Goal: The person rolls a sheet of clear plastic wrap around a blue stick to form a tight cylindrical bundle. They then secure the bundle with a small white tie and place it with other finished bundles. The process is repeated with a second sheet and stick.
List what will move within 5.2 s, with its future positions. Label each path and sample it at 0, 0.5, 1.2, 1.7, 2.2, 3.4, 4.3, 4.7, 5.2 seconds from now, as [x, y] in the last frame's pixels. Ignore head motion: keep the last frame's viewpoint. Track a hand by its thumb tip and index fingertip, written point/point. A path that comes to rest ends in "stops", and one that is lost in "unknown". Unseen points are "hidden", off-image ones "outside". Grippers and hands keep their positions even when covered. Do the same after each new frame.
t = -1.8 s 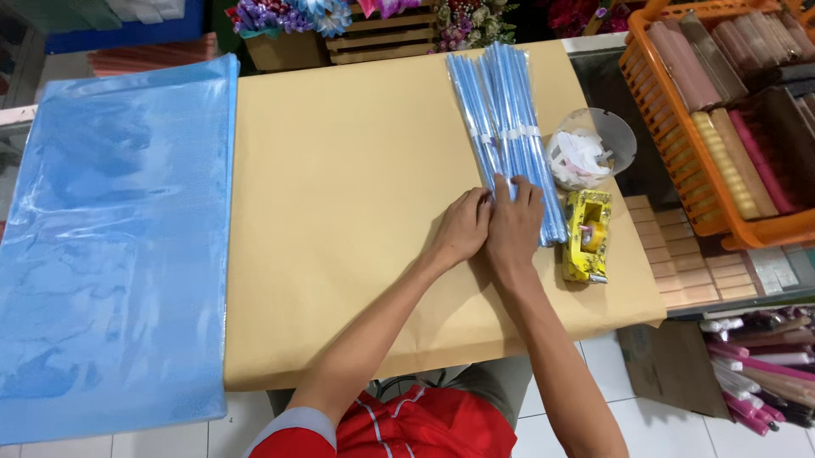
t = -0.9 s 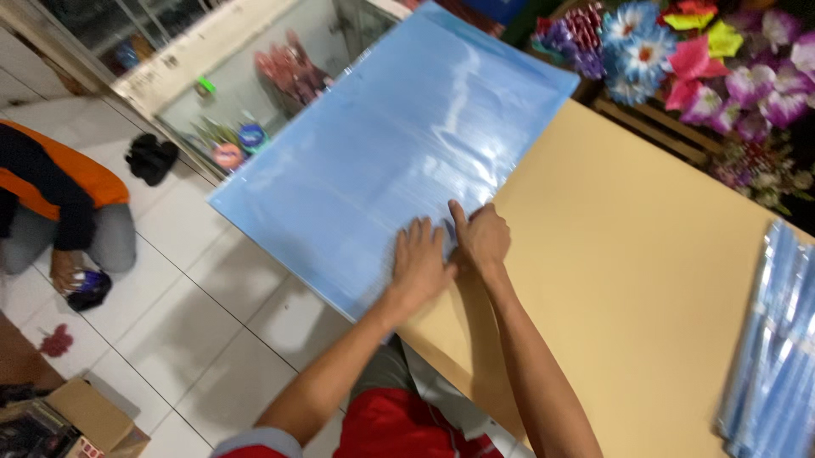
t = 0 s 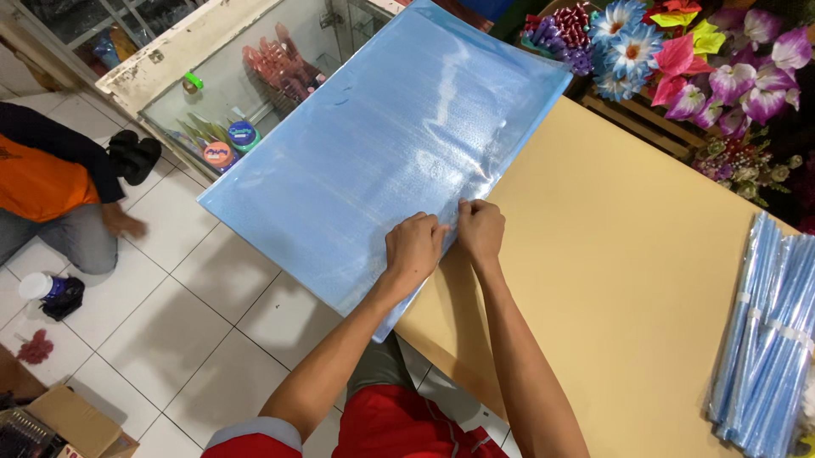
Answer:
clear plastic sheet: [388, 159] [390, 158] [423, 179] [497, 224] [609, 302] [628, 295] [661, 265] [649, 255] [664, 242]
left hand: [446, 229]/[433, 243] [431, 224]/[426, 224] [434, 198]/[420, 171] [495, 237]/[476, 212] [550, 286]/[550, 253] [555, 264]/[560, 242] [519, 194]/[537, 207] [529, 198]/[520, 204] [515, 200]/[510, 214]
right hand: [463, 203]/[461, 213] [438, 189]/[457, 197] [513, 223]/[520, 199] [589, 294]/[600, 267] [665, 378]/[687, 347] [638, 384]/[645, 337] [727, 311]/[703, 322] [717, 300]/[723, 302] [671, 315]/[668, 309]

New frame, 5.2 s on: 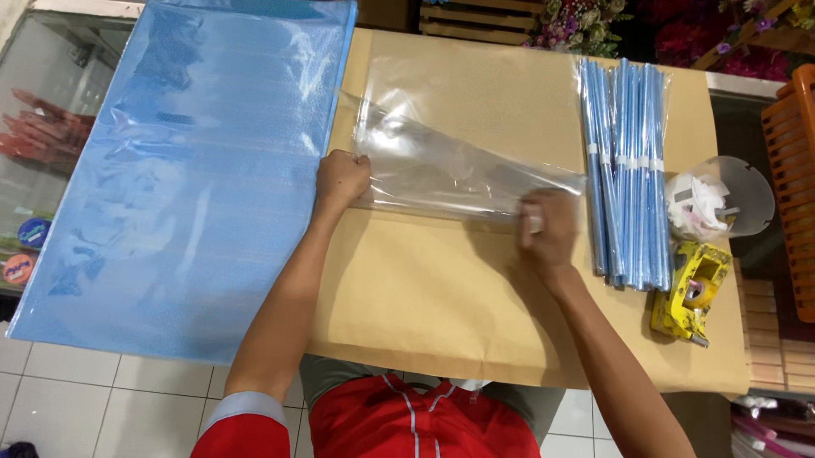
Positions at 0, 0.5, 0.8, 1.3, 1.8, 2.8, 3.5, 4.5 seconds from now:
left hand: [358, 160]/[361, 175] [363, 170]/[358, 170] [385, 176]/[368, 139] [433, 221]/[426, 187] [420, 219]/[430, 196] [421, 223]/[418, 193] [421, 223]/[413, 198] [413, 215]/[407, 201]
right hand: [522, 204]/[519, 200] [475, 181]/[486, 150] [469, 181]/[482, 152] [467, 228]/[468, 203] [488, 226]/[482, 205] [491, 187]/[495, 179] [485, 190]/[491, 168] [463, 227]/[464, 199]

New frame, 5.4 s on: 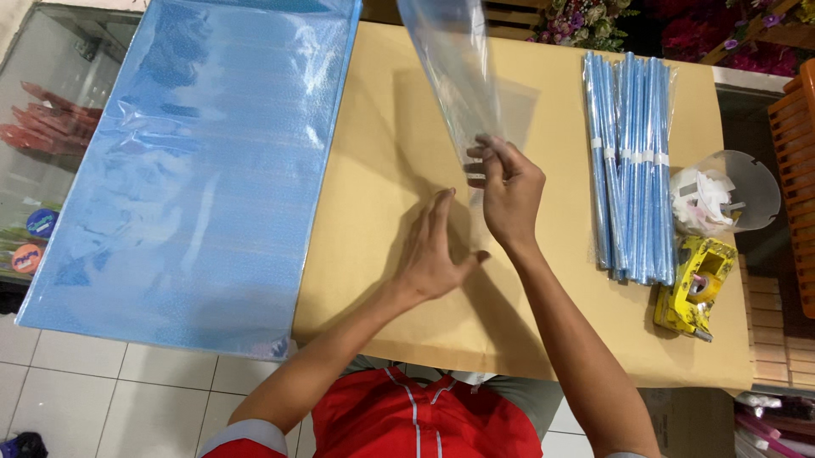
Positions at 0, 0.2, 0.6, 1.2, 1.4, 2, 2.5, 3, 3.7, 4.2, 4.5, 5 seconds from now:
clear plastic sheet: [458, 83] [501, 101] [493, 156] [497, 162] [502, 159] [484, 166] [479, 172] [475, 179] [469, 171] [470, 164] [460, 149] [467, 156]
left hand: [482, 256]/[449, 188] [457, 225]/[457, 180] [417, 247]/[438, 223] [405, 209]/[421, 200] [403, 199]/[415, 196] [385, 227]/[401, 224] [412, 239]/[416, 210] [376, 149]/[356, 122] [431, 267]/[431, 234] [419, 237]/[422, 226] [415, 227]/[418, 215] [421, 241]/[426, 223]
right hand: [489, 153]/[474, 142] [510, 162]/[506, 147] [485, 228]/[484, 219] [514, 224]/[523, 194] [519, 222]/[532, 190] [572, 253]/[646, 261] [493, 248]/[486, 224] [502, 261]/[491, 243] [480, 266]/[473, 241] [474, 250]/[475, 239] [468, 236]/[471, 221] [486, 254]/[486, 234]

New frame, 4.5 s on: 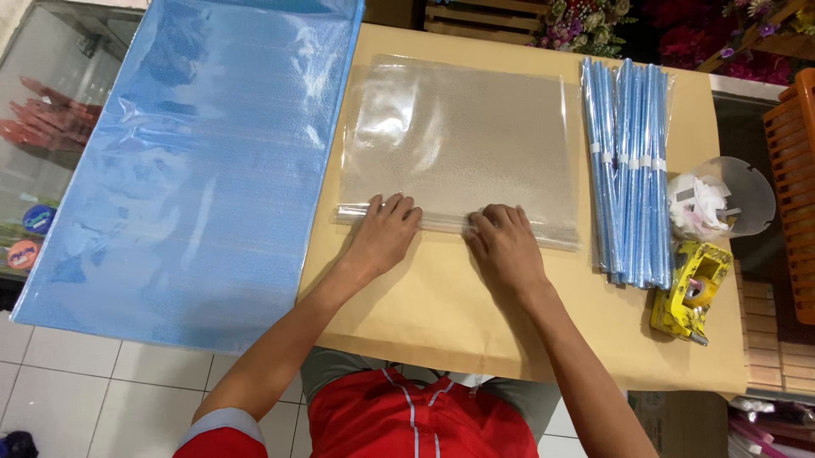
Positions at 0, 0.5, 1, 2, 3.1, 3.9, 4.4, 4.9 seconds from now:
left hand: [414, 227]/[417, 215] [420, 240]/[425, 223] [419, 243]/[421, 228] [409, 225]/[408, 223] [392, 230]/[399, 234] [387, 240]/[394, 234] [391, 229]/[389, 228] [395, 225]/[398, 226]
right hand: [467, 236]/[470, 221] [485, 255]/[485, 235] [493, 256]/[488, 238] [529, 241]/[528, 238] [534, 246]/[541, 247] [529, 254]/[523, 249] [530, 250]/[533, 251] [530, 244]/[530, 244]

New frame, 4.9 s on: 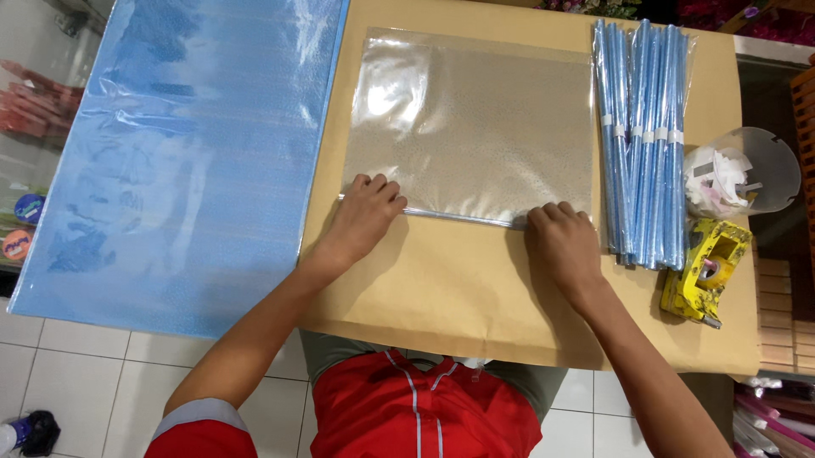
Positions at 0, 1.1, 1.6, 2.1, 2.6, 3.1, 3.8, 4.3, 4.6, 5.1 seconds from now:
left hand: [395, 207]/[397, 208] [396, 203]/[400, 201] [394, 203]/[399, 199] [393, 190]/[403, 187] [396, 194]/[399, 192] [396, 182]/[405, 178] [392, 186]/[398, 181] [401, 185]/[405, 182] [400, 180]/[405, 179] [404, 178]/[408, 174]
right hand: [536, 224]/[536, 224] [533, 221]/[536, 220] [533, 224]/[531, 220] [538, 213]/[540, 206] [533, 216]/[531, 210] [538, 205]/[539, 201] [534, 204]/[535, 207] [525, 208]/[528, 201] [528, 203]/[529, 201] [529, 197]/[526, 195]

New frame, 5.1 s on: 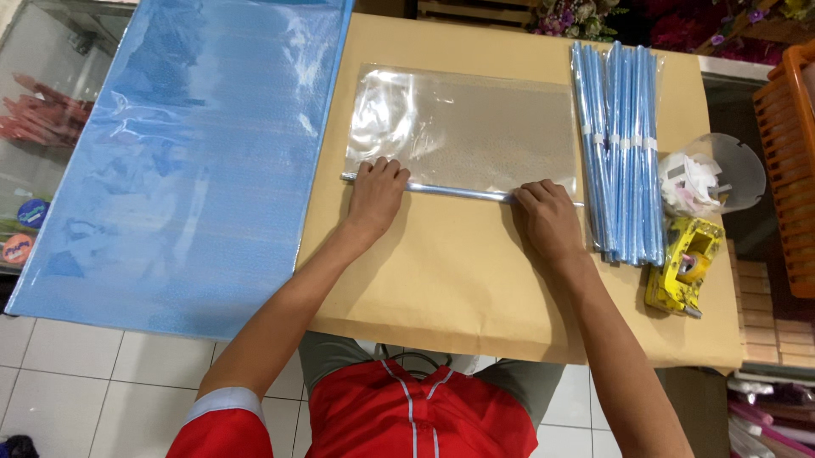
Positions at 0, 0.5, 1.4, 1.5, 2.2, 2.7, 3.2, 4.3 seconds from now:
clear plastic sheet: [462, 137] [461, 140] [461, 144] [460, 148] [460, 146] [459, 152] [459, 153] [458, 169]
left hand: [399, 183]/[403, 180] [393, 183]/[398, 183] [393, 182]/[397, 181] [393, 182]/[395, 182] [397, 191]/[399, 184] [395, 184]/[402, 176] [393, 183]/[398, 184] [380, 192]/[388, 183]

